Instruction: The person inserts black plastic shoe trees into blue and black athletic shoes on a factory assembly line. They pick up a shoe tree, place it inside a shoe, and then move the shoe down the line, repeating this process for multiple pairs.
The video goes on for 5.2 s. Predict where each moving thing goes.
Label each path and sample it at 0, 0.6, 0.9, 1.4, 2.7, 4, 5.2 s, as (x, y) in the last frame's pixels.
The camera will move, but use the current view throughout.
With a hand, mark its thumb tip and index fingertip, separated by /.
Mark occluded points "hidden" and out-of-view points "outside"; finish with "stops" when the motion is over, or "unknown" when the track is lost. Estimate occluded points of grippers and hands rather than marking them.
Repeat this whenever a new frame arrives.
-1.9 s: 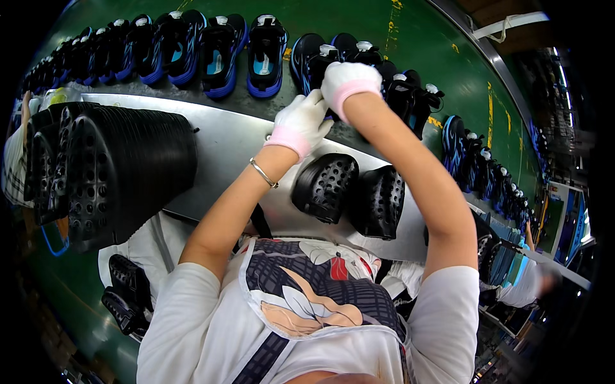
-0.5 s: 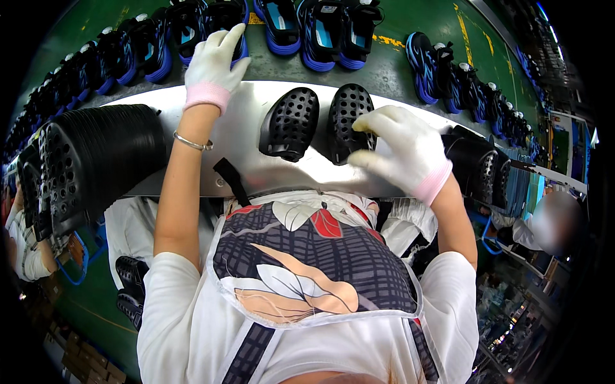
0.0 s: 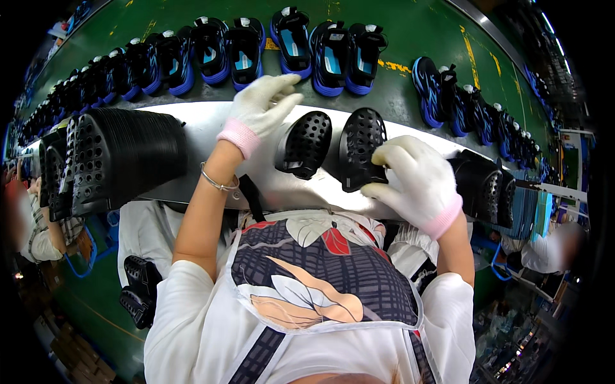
black perforated shoe tree: (364, 146) (292, 81) (300, 75) (308, 59) hidden hidden hidden
black perforated shoe tree: (308, 143) (308, 143) (308, 143) (308, 143) (305, 142) (288, 100) hidden
black and blue athletic shoe: (291, 43) (291, 43) (291, 43) (278, 42) (260, 51) (213, 62) (213, 62)
black and blue athletic shoe: (330, 58) (330, 58) (330, 58) (330, 58) (330, 58) (330, 58) (286, 52)
left hand: (294, 99)/(295, 79) (290, 80)/(305, 76) (296, 71)/(303, 70) (299, 82)/(296, 70) (268, 76)/(259, 56) (269, 64)/(275, 64) (318, 97)/(308, 96)
right hand: (372, 189)/(382, 162) (312, 123)/(335, 100) (313, 99)/(337, 95) (315, 49)/(334, 54) (308, 160)/(320, 137) (296, 119)/(312, 105) (296, 67)/(315, 63)

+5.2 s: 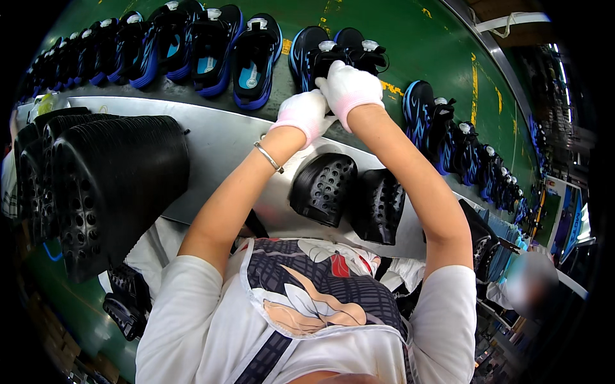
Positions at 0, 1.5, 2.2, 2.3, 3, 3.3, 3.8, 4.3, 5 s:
black perforated shoe tree: (384, 205) (384, 205) (384, 205) (389, 201) (395, 212) (347, 156) (331, 107) (341, 72) (320, 77)
black and blue athletic shoe: (312, 60) (301, 51) (290, 53) (290, 54) (264, 62) stops
black and blue athletic shoe: (357, 53) (357, 53) (357, 53) (357, 53) (357, 53) (357, 53) (357, 53) (314, 46) (309, 51)
left hand: (335, 117)/(323, 111) (319, 99)/(309, 90) (300, 97)/(294, 78) (303, 101)/(300, 84) (362, 160)/(370, 147) (331, 133)/(361, 132) (330, 96)/(340, 95) (327, 93)/(323, 84) (326, 99)/(318, 94)
right hand: (321, 80)/(341, 79) (318, 79)/(326, 76) (375, 227)/(389, 212) (377, 226)/(390, 213) (385, 237)/(399, 224) (362, 204)/(379, 168) (338, 143)/(364, 139) (356, 72)/(372, 78) (318, 64)/(339, 66)

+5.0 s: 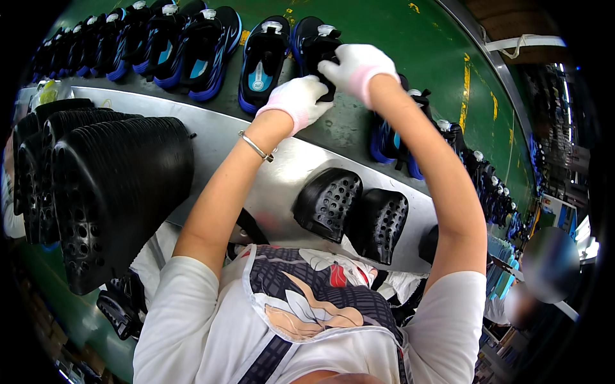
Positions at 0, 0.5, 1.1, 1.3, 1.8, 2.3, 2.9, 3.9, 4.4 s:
black and blue athletic shoe: (263, 64) (263, 64) (263, 64) (254, 46) (234, 40) (254, 28) (216, 35) stops
black and blue athletic shoe: (315, 53) (305, 48) (313, 64) (310, 73) stops
left hand: (329, 103)/(321, 97) (321, 99)/(310, 96) (320, 105)/(310, 91) (270, 65)/(249, 62) (252, 54)/(239, 54) (276, 53)/(267, 41) (315, 159)/(305, 143) (373, 137)/(373, 112) (348, 140)/(346, 124)
right hand: (323, 67)/(344, 70) (321, 67)/(317, 61) (318, 73)/(331, 71) (393, 139)/(397, 136) (389, 235)/(391, 233) (372, 213)/(371, 215) (371, 207)/(370, 212) (380, 225)/(387, 213) (349, 222)/(360, 209)

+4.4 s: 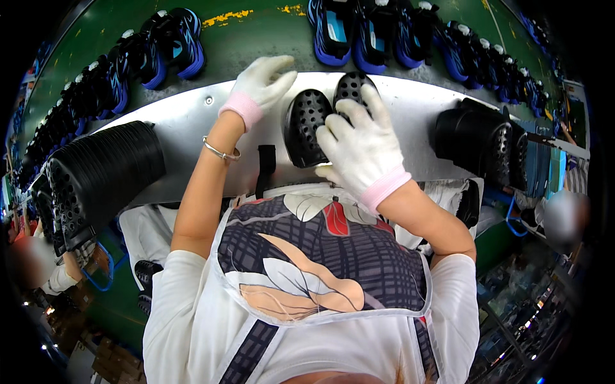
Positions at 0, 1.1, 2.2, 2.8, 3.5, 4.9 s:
black perforated shoe tree: (309, 127) (302, 137) (331, 31) hidden hidden hidden
black and blue athletic shoe: (332, 29) (332, 29) (311, 18) (305, 16) (304, 18) (255, 30)
left hand: (292, 73)/(288, 60) (296, 71)/(296, 59) (333, 63)/(326, 55) (331, 65)/(317, 63) (321, 63)/(316, 57) (334, 66)/(360, 68)
right hand: (323, 158)/(328, 138) (320, 178)/(328, 147) (346, 26)/(360, 32) (320, 34)/(322, 27) (313, 31)/(317, 29) (385, 166)/(393, 131)

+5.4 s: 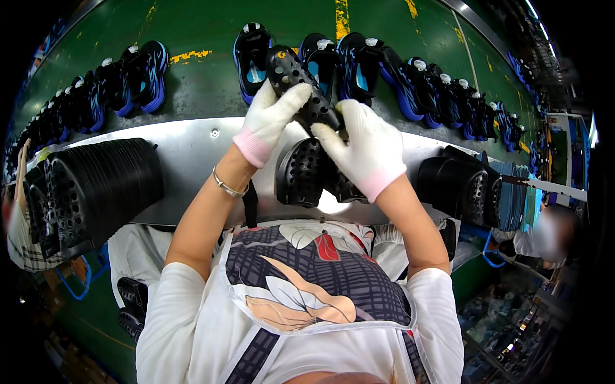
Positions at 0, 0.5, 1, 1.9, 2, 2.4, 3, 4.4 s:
black perforated shoe tree: (301, 91) (338, 96) (326, 78) hidden hidden hidden hidden hidden
black perforated shoe tree: (303, 173) (303, 173) (303, 173) (303, 173) (303, 173) (302, 175) (304, 176) (331, 90)
black and blue athletic shoe: (319, 62) (313, 65) (308, 63) (298, 57) (286, 63) (245, 66) stops
black and blue athletic shoe: (357, 67) (357, 67) (357, 67) (357, 67) (357, 67) (357, 67) (357, 67) (313, 59)
left hand: (300, 88)/(306, 85) (323, 110)/(321, 98) (330, 111)/(327, 103) (311, 105)/(310, 95) (296, 98)/(295, 86) (286, 106)/(284, 82) (314, 121)/(327, 122) (319, 82)/(316, 72)
right hand: (317, 131)/(343, 123) (355, 100)/(369, 104) (324, 75)/(342, 76) (304, 84)/(317, 79) (304, 121)/(313, 113) (309, 208)/(312, 192) (324, 215)/(334, 194) (353, 118)/(369, 112)

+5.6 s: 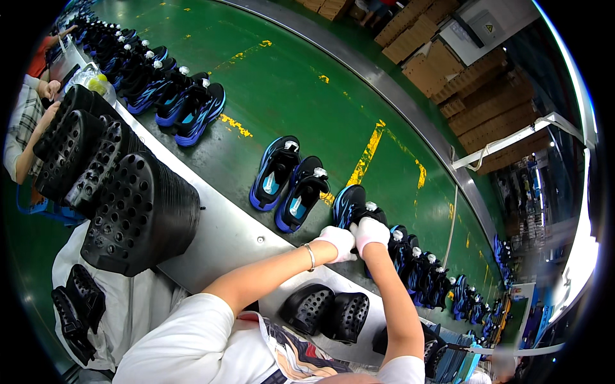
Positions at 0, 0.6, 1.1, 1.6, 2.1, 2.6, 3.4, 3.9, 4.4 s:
black perforated shoe tree: (350, 317) (350, 317) (350, 317) (350, 317) (350, 317) (373, 325) (382, 303) (394, 288) (381, 255)
black and blue athletic shoe: (350, 211) (343, 212) (351, 216) (335, 215) (329, 212) (329, 201) stops
black and blue athletic shoe: (378, 223) (378, 223) (378, 223) (378, 223) (378, 223) (378, 223) (378, 223) (378, 223) (366, 228)
left hand: (354, 257)/(343, 249) (349, 255)/(340, 249) (349, 237)/(338, 225) (342, 217)/(338, 190) (332, 212)/(326, 198) (333, 204)/(323, 188) (379, 297)/(380, 277) (373, 285)/(370, 265) (357, 265)/(359, 258)
right hand: (351, 225)/(361, 231) (354, 223)/(355, 224) (371, 263)/(373, 266) (369, 317)/(370, 315) (367, 330)/(372, 323) (345, 342)/(356, 332) (366, 323)/(380, 311) (380, 298)/(385, 299) (388, 257)/(393, 259)

